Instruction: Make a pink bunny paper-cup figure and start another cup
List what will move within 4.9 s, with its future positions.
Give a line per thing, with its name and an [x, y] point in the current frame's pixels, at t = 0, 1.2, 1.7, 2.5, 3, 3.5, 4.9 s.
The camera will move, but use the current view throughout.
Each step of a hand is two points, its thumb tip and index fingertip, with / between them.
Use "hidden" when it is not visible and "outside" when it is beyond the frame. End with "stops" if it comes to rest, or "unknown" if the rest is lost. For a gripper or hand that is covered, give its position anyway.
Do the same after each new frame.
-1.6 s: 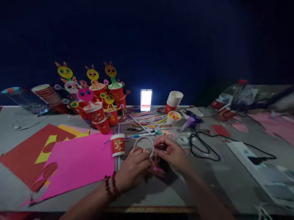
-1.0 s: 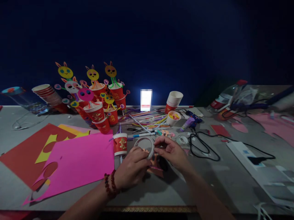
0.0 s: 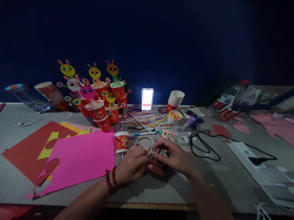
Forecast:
white double-sided tape roll: [144, 147] [144, 146] [151, 148] [191, 161] [188, 160] stops
pink paper bunny head: [155, 164] [156, 163] [154, 164] [151, 160] [141, 150] [143, 148] [144, 147]
left hand: [148, 161]/[153, 162] [149, 160]/[154, 161] [148, 161]/[148, 166] [145, 158]/[146, 163] [139, 149]/[142, 147] [141, 148]/[141, 149] [142, 147]/[144, 153]
right hand: [155, 154]/[155, 151] [152, 151]/[155, 152] [166, 138]/[165, 129] [192, 168]/[190, 152] [153, 147]/[150, 146] [159, 149]/[148, 146] [165, 144]/[164, 149]

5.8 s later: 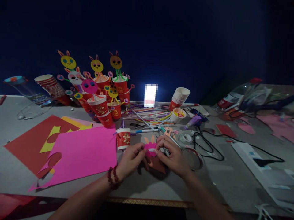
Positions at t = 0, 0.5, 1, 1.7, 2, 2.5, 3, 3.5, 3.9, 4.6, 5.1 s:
white double-sided tape roll: [191, 159] [191, 159] [191, 159] [191, 159] [192, 160] [170, 171] [153, 153] [152, 152] [150, 151] [157, 157] [191, 160]
pink paper bunny head: [151, 149] [151, 149] [151, 149] [152, 151] [153, 154] [159, 181] [157, 169] [157, 169] [158, 168] [160, 175] [153, 159]
left hand: [149, 149]/[148, 156] [149, 149]/[148, 155] [151, 151]/[148, 156] [149, 151]/[149, 156] [151, 153]/[150, 158] [156, 181]/[159, 179] [152, 172]/[159, 176] [152, 170]/[156, 168] [151, 169]/[157, 165] [154, 176]/[160, 179] [152, 157]/[149, 162]
right hand: [156, 149]/[158, 153] [156, 150]/[157, 153] [154, 150]/[158, 154] [156, 149]/[155, 154] [192, 164]/[189, 156] [186, 177]/[181, 178] [166, 155]/[164, 152] [163, 156]/[164, 152] [159, 158]/[161, 160] [172, 154]/[169, 135] [194, 167]/[191, 149]

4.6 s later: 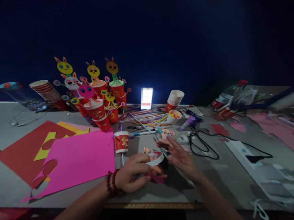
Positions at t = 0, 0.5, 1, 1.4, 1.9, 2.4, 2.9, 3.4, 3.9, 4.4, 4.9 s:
white double-sided tape roll: [154, 159] [188, 160] stops
pink paper bunny head: [158, 177] [150, 161] [144, 156] [141, 151] [139, 151] [139, 152] [143, 152] [145, 149] [147, 152] stops
left hand: [152, 177]/[158, 181] [149, 159]/[147, 164] [143, 156]/[144, 153] [141, 151]/[144, 147] [138, 152]/[143, 145] [137, 152]/[146, 143] [142, 151]/[142, 149] [144, 148]/[144, 152] [146, 151]/[145, 158] stops
right hand: [169, 155]/[166, 136] [191, 167]/[187, 150] [160, 154]/[155, 150] [159, 153]/[150, 146] [160, 151]/[151, 144] [155, 147]/[156, 147] [154, 139]/[154, 143] [159, 145]/[159, 148] [152, 149]/[153, 152] stops

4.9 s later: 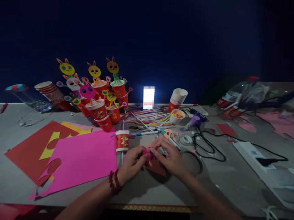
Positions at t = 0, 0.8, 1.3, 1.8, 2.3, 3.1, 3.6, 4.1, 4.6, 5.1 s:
left hand: [148, 154]/[147, 161] [146, 152]/[146, 157] [146, 152]/[146, 159] [146, 150]/[146, 154] [146, 150]/[145, 153] [146, 150]/[144, 154] [145, 150]/[143, 153] [146, 149]/[146, 152] [146, 153]/[149, 155] [147, 154]/[149, 156]
right hand: [153, 148]/[155, 152] [151, 152]/[152, 154] [151, 153]/[153, 152] [151, 150]/[155, 154] [152, 150]/[156, 154] [151, 151]/[154, 154] [150, 151]/[154, 155] [155, 150]/[152, 149] [152, 151]/[149, 150] [153, 153]/[149, 150]

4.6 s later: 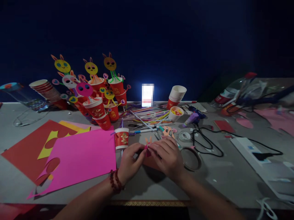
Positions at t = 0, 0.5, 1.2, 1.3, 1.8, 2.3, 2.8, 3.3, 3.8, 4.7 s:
left hand: [145, 150]/[148, 152] [146, 151]/[148, 153] [147, 152]/[149, 154] [147, 153]/[149, 154] [147, 152]/[149, 153] [148, 152]/[150, 153] [143, 144]/[142, 147] [143, 144]/[143, 147] [146, 148]/[147, 151] [145, 147]/[144, 150]
right hand: [151, 148]/[148, 147] [152, 150]/[148, 148] [152, 150]/[148, 148] [153, 150]/[149, 149] [152, 150]/[149, 150] [153, 150]/[151, 151] [168, 139]/[168, 143] [163, 140]/[159, 141] [153, 148]/[156, 149] [155, 149]/[151, 148]

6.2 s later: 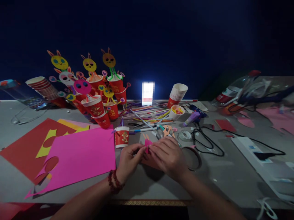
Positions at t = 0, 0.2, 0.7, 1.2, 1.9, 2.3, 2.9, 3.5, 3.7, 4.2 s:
right hand: [152, 150]/[148, 149] [151, 150]/[150, 151] [151, 150]/[149, 150] [151, 149]/[150, 150] [152, 150]/[149, 150] [152, 150]/[149, 150] [152, 150]/[151, 153] [151, 151]/[151, 153] [152, 150]/[152, 152] [153, 149]/[154, 153]

